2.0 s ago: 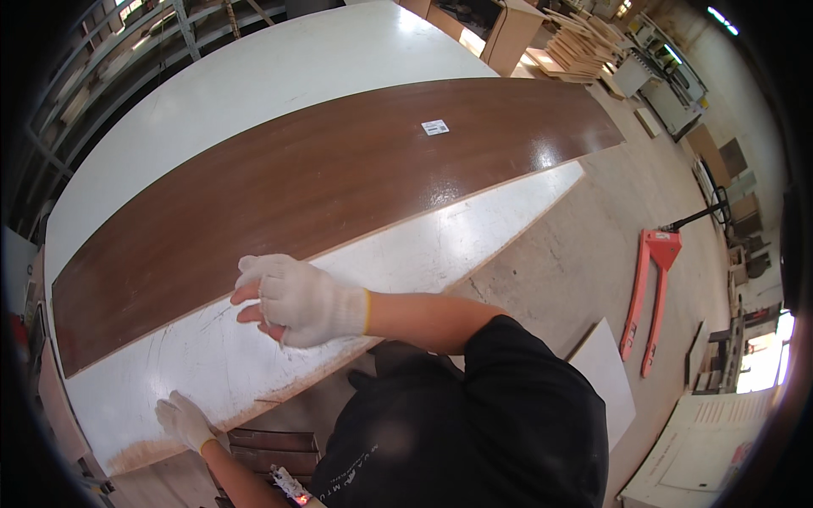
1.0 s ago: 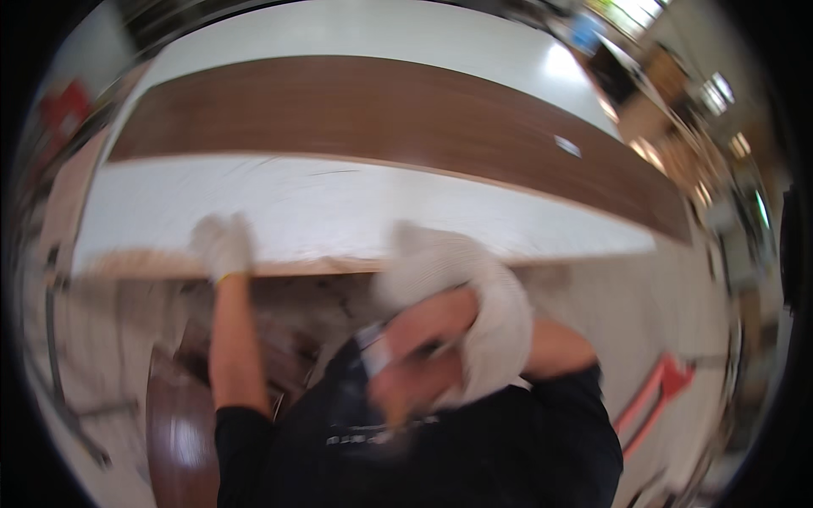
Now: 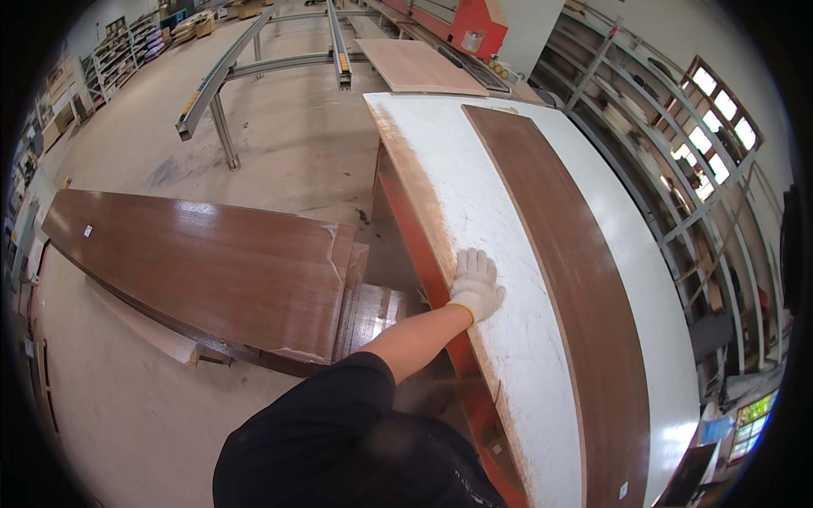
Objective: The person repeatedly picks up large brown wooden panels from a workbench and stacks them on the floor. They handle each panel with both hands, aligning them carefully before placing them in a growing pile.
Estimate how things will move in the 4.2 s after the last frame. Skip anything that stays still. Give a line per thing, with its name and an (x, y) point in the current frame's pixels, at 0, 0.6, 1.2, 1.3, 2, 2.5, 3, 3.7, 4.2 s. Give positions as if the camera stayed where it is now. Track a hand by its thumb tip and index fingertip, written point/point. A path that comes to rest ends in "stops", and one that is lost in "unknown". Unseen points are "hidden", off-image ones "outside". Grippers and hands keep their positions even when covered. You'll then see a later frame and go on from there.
left hand: (500, 286)/(484, 262) (500, 287)/(485, 263) (501, 285)/(485, 262) (501, 286)/(485, 262) (499, 287)/(483, 264) (500, 285)/(484, 264) (496, 285)/(480, 265) (496, 286)/(481, 266) (490, 298)/(478, 278)
right hand: (499, 498)/(501, 498) (501, 499)/(502, 499) (557, 451)/(559, 450) (544, 439)/(557, 432) (598, 472)/(510, 492) (575, 483)/(582, 464) (618, 507)/outside (594, 299)/(592, 297) (553, 192)/(546, 193)

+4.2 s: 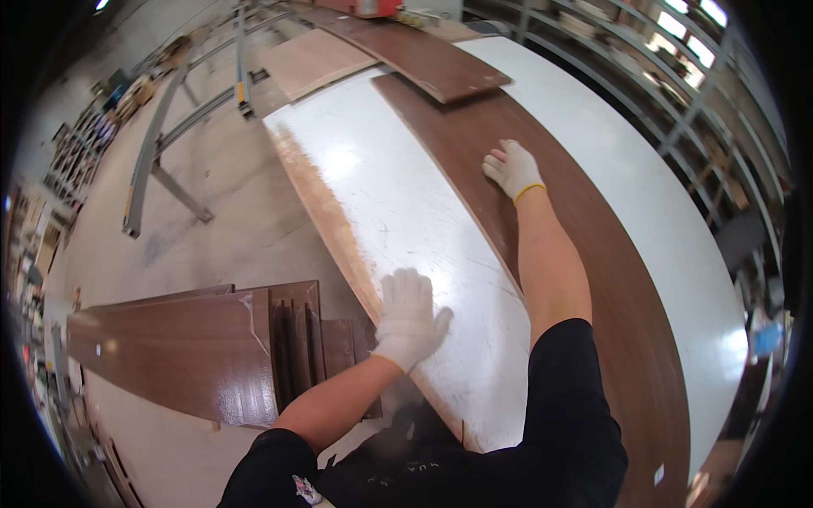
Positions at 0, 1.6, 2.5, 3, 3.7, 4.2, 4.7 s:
long brown wooden panel: (406, 51) (480, 112) (550, 282) (297, 485) (135, 422) (111, 378) (156, 383)
left hand: (446, 311)/(426, 290) (454, 275)/(432, 253) (476, 220)/(482, 215) (266, 367)/(264, 340) (160, 402)/(161, 396) (136, 370)/(137, 378) (161, 364)/(148, 363)
right hand: (507, 142)/(501, 143) (634, 270)/(629, 261) outside (677, 450)/(667, 445) (561, 386)/(554, 353) (313, 332)/(316, 325) (290, 353)/(297, 331)

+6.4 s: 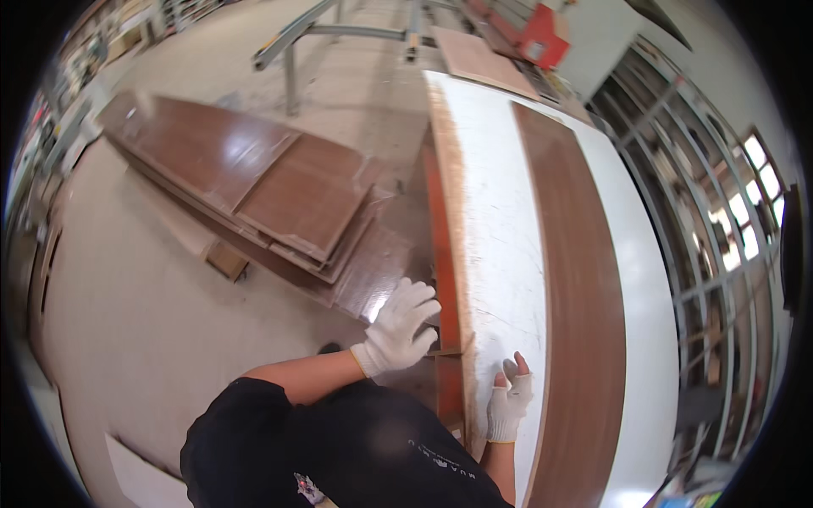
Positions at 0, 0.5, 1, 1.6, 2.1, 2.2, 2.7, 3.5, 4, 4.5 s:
long brown wooden panel: hidden (614, 97) (614, 97) (614, 97) (614, 97) (614, 97) (614, 97) (602, 129) (590, 164) (609, 202)
left hand: (430, 336)/(440, 317) (486, 261)/(480, 249) (485, 254)/(480, 234) (486, 256)/(480, 234) (486, 257)/(481, 234) (486, 258)/(481, 235) (482, 268)/(479, 236) (484, 270)/(481, 238) (509, 242)/(495, 222) (555, 207)/(555, 215)
right hand: (499, 375)/(515, 352) (520, 390)/(526, 380) (503, 348)/(506, 341) (500, 341)/(503, 335) (590, 274)/(581, 270) (590, 261)/(581, 259) (584, 213)/(577, 211) (600, 267)/(597, 266) (612, 330)/(606, 328) (582, 459)/(575, 456)

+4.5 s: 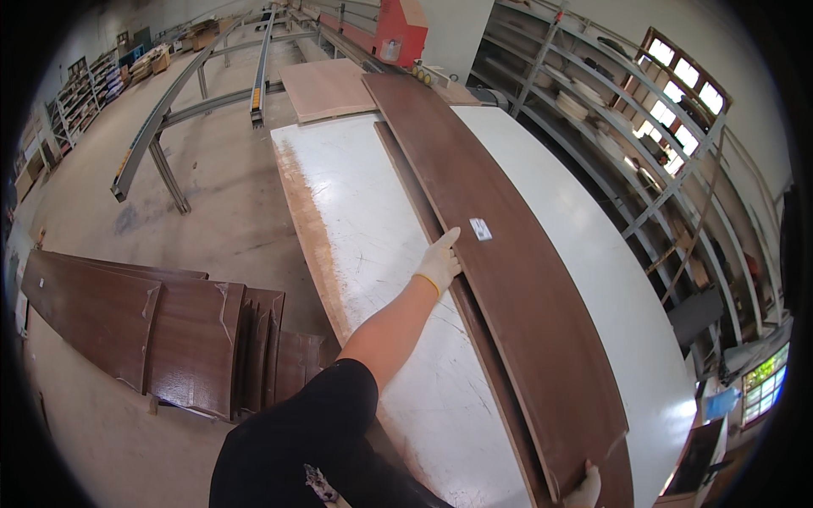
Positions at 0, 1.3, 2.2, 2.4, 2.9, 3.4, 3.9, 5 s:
long brown wooden panel: (508, 375) (508, 375) (508, 375) (508, 375) (508, 375) (508, 375) (543, 361) outside
long brown wooden panel: (508, 254) hidden (71, 404) (67, 379) (72, 338) (96, 316) (75, 316) (75, 316)
left hand: (458, 233)/(463, 238) (186, 410)/(189, 392) (99, 372)/(108, 369) (102, 360)/(115, 364) (115, 340)/(106, 337) (105, 345)/(97, 335) (350, 483)/(349, 467) (435, 476)/(439, 468)
right hand: (592, 461)/(584, 458) (611, 460)/(601, 455) (415, 412)/(412, 408) (314, 391)/(322, 392) (183, 348)/(192, 343) (527, 431)/(539, 427) (612, 388)/(618, 385) (571, 469)/(576, 469)

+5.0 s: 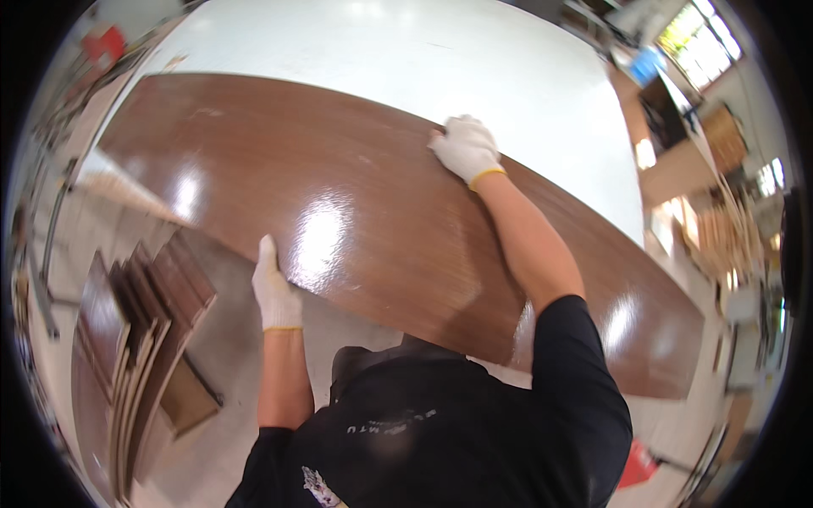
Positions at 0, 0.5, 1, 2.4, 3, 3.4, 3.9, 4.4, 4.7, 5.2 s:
long brown wooden panel: (394, 222) (345, 213) (340, 210) (177, 316) (163, 350) (166, 326) (231, 270) (179, 318) (149, 349) (116, 373)
left hand: (264, 234)/(280, 229) (287, 283)/(295, 275) (313, 294)/(302, 284) (201, 416)/(197, 411) (155, 436)/(153, 432) (184, 420)/(179, 407) (287, 309)/(287, 303) (224, 372)/(220, 357) (164, 432)/(169, 420) (127, 437)/(135, 442)
right hand: (435, 132)/(454, 134) (427, 144)/(449, 147) (429, 145)/(450, 143) (174, 230)/(197, 209) (185, 205)/(182, 184) (524, 116)/(533, 113) (518, 76)/(527, 83) (499, 79)/(506, 93) (394, 138)/(406, 142) (195, 217)/(207, 198)

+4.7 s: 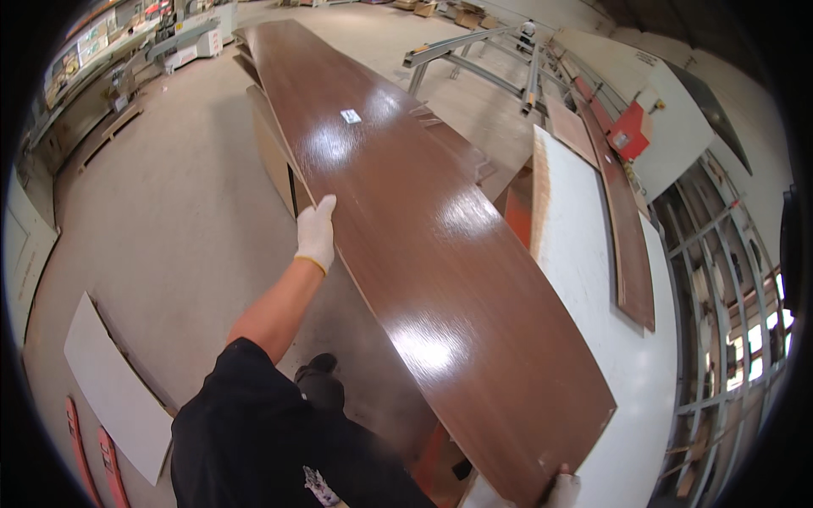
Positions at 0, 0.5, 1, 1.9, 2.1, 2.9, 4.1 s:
long brown wooden panel: (406, 210) (374, 139) (375, 126) stops
long brown wooden panel: (622, 210) (622, 210) (622, 210) (627, 275) (625, 314) (627, 349) (598, 368)
left hand: (329, 196)/(335, 205) (319, 126)/(309, 133) (362, 122)/(352, 115) (557, 274)/(556, 264) (558, 316)/(555, 301) (557, 312)/(556, 299) (554, 306)/(553, 295)
right hand: (563, 465)/(554, 468) (524, 307)/(532, 312) (499, 235)/(512, 254) (616, 385)/(623, 387) (606, 413)/(614, 414) outside (614, 450)/(609, 455)

